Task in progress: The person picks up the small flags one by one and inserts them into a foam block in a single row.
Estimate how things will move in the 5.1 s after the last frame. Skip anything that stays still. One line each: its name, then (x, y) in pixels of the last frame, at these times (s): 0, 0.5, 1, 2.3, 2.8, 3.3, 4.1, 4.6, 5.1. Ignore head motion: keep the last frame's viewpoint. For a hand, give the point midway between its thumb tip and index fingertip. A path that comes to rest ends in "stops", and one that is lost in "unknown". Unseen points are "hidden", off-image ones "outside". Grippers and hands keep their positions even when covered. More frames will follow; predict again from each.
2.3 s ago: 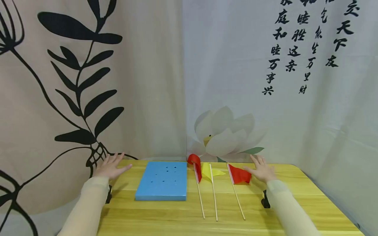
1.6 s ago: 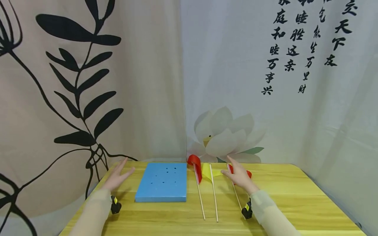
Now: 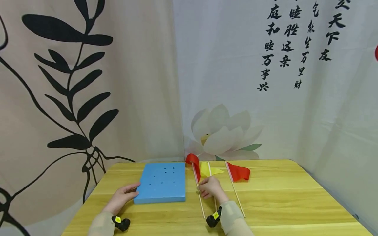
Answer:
small red flag on a wooden stick: (196, 180) (196, 180) (194, 181) (195, 158) (195, 139) (186, 136) (182, 126) (173, 131) (166, 139)
right hand: (195, 187) (194, 191) (197, 191) (193, 166) (192, 152) (181, 149) (172, 140) (163, 145) (156, 151)

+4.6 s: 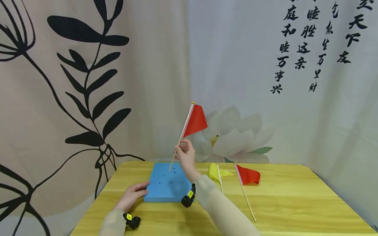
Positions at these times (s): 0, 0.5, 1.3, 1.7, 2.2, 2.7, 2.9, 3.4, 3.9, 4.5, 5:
small red flag on a wooden stick: (184, 131) (176, 139) (171, 145) (169, 145) (166, 147) (170, 149) stops
small yellow flag on a wooden stick: (220, 181) (220, 181) (220, 181) (220, 181) (220, 181) (220, 181) (220, 181) (220, 181) (220, 181) (220, 181) (229, 178)
right hand: (174, 144) (166, 151) (162, 156) (160, 157) (159, 160) (161, 160) (165, 160) (200, 162) (219, 179) (220, 189) (220, 193)

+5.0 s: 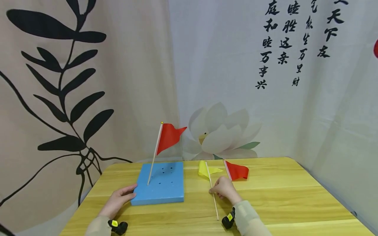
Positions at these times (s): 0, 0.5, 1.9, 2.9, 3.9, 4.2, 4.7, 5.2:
small yellow flag on a wooden stick: (210, 180) (206, 181) (210, 159) (188, 135) (173, 139) (172, 139) (167, 141) (166, 144)
right hand: (209, 191) (209, 189) (209, 167) (182, 147) (165, 150) (164, 150) (160, 153) (159, 157)

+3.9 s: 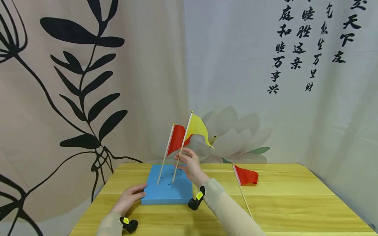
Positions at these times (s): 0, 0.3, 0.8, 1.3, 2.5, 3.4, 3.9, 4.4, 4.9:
small yellow flag on a wooden stick: (184, 140) (183, 140) (178, 143) (177, 145) stops
right hand: (176, 151) (175, 151) (171, 154) (169, 158) (189, 160) (237, 179) (240, 188) (240, 193) (241, 196)

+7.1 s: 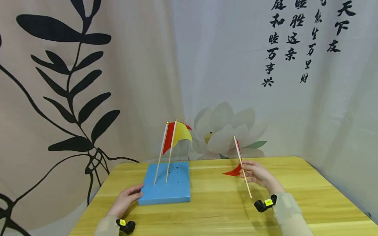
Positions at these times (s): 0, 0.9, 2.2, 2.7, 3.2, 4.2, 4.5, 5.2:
small red flag on a wooden stick: (241, 162) (228, 139) (184, 135) (184, 137) (181, 140) (182, 144) (186, 144) (187, 146)
right hand: (235, 165) (220, 147) (176, 149) (177, 149) (175, 151) (175, 156) (176, 157) (181, 161)

